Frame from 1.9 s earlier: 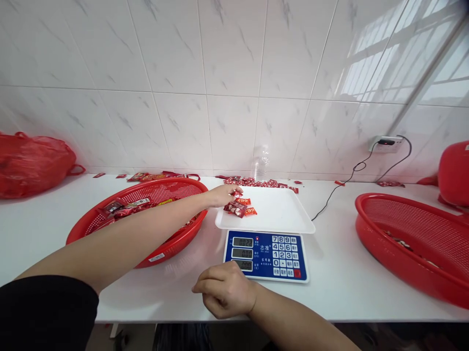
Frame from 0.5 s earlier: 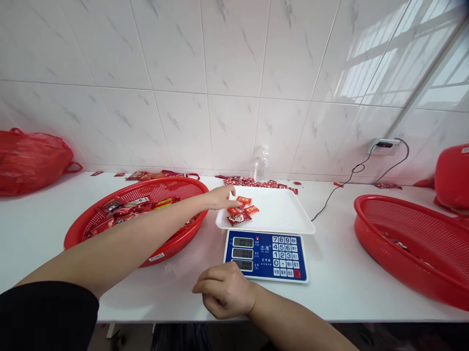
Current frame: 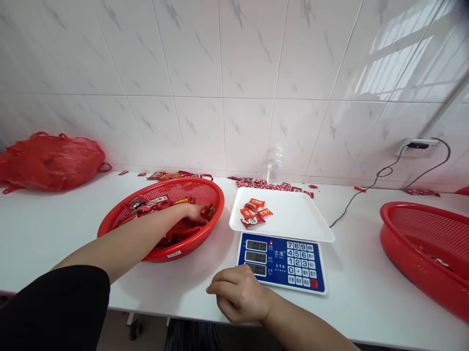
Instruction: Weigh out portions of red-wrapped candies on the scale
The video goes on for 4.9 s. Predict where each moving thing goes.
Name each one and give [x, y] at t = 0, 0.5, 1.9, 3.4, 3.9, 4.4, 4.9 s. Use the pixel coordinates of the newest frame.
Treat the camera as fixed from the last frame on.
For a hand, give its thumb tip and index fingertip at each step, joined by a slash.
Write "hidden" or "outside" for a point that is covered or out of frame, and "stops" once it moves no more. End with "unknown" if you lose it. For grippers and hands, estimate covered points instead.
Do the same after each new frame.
handful of red-wrapped candies: hidden [206, 211] [255, 212] stops
right hand: [223, 296]/[208, 295] [224, 295]/[208, 294] [262, 216]/[259, 204] [282, 203]/[276, 192] [285, 214]/[274, 204] [261, 218]/[258, 203] [263, 208]/[260, 202]

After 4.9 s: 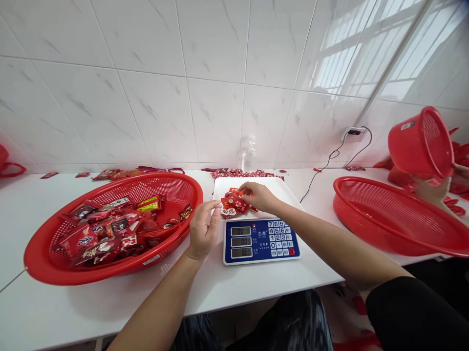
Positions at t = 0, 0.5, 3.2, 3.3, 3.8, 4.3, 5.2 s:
handful of red-wrapped candies: [239, 200] [246, 186] [241, 196] stops
cluster of red snack packets: hidden hidden [180, 192] [182, 183] [229, 199] [212, 188] [233, 272]
left hand: [218, 212]/[220, 203] [230, 215]/[234, 214] [184, 193]/[176, 189] [187, 186]/[180, 183] [239, 195]/[236, 190] [228, 175]/[222, 171] [245, 273]/[245, 257]
right hand: [243, 197]/[239, 193] [245, 188]/[244, 182] [231, 306]/[222, 297] [231, 306]/[222, 297] [230, 306]/[223, 295] [231, 307]/[223, 297] [237, 280]/[233, 284]

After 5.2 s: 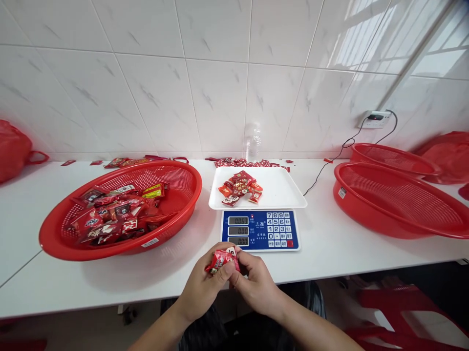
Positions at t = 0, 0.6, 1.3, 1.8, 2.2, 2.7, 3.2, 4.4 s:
cluster of red snack packets: [223, 260] [220, 270] [231, 261] hidden hidden hidden hidden hidden
dark red candy with white lettering: hidden hidden [220, 260] [205, 251] [204, 251] [205, 252] stops
left hand: [233, 262]/[237, 247] [237, 268]/[241, 270] [233, 265]/[236, 266] [212, 248]/[214, 246] stops
right hand: [225, 268]/[224, 271] [232, 268]/[233, 251] [236, 264]/[242, 269] [260, 194]/[258, 199] [253, 199]/[249, 200] [249, 199]/[251, 202] [233, 204]/[232, 202] [255, 194]/[255, 197]

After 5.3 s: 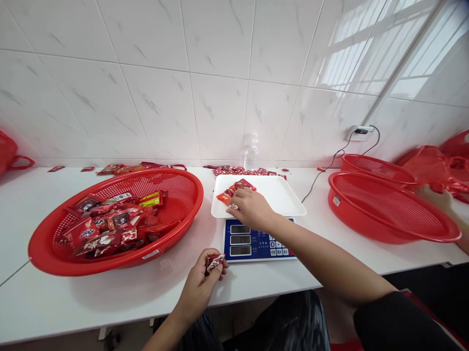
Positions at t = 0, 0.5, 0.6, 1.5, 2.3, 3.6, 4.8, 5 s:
handful of red-wrapped candies: [239, 190] [239, 190] [239, 190] [238, 191] [244, 193] [242, 192] [351, 172] hidden
dark red candy with white lettering: [215, 262] [211, 261] [206, 259] [198, 255] [202, 254] [206, 253] stops
small orange-red candy: [224, 198] [220, 194] [215, 193] [204, 263] [209, 262] [212, 263] stops
left hand: [222, 262]/[223, 262] [219, 261]/[219, 260] [212, 256]/[214, 253] [204, 251]/[206, 248] [209, 251]/[209, 248] [213, 251]/[212, 247] stops
right hand: [227, 210]/[231, 209] [226, 197]/[225, 199] [223, 199]/[222, 202] [239, 204]/[235, 199] [243, 198]/[240, 192] [228, 191]/[235, 177] [344, 165]/[343, 164] [339, 174]/[338, 171]

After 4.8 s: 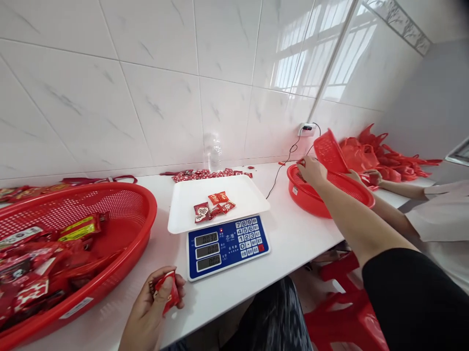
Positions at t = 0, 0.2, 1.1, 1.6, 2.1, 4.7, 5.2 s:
dark red candy with white lettering: [163, 284] [163, 284] [157, 292] [156, 291] [161, 283] [192, 204] [192, 204]
small orange-red candy: [171, 292] [171, 294] [168, 299] [167, 297] [169, 292] [205, 217] [205, 217]
few red-wrapped candies: [214, 207] [214, 207] [198, 207] [269, 163] hidden hidden hidden
left hand: [174, 280]/[172, 271] [173, 280]/[173, 272] [168, 284]/[172, 278] [169, 282]/[172, 276] [174, 280]/[171, 272] [88, 235]/[70, 236] [134, 231]/[131, 225]
right hand: [296, 162]/[296, 161] [293, 170]/[292, 168] [192, 213]/[196, 208] [263, 163]/[264, 165] [300, 164]/[299, 162] [204, 328]/[191, 329] [204, 327]/[191, 328]

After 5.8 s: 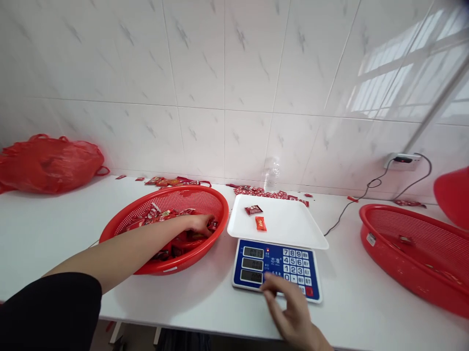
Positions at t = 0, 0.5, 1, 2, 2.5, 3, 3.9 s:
bunch of yellow and red packets: [210, 225] [200, 228] [201, 223] [205, 208] [198, 207] [203, 215] [264, 215]
right hand: [273, 293]/[271, 278] [311, 265]/[334, 243] [310, 255]/[327, 230] [372, 145]/[353, 156] [259, 202]/[253, 191] [247, 211]/[244, 206] [263, 207]/[262, 194]

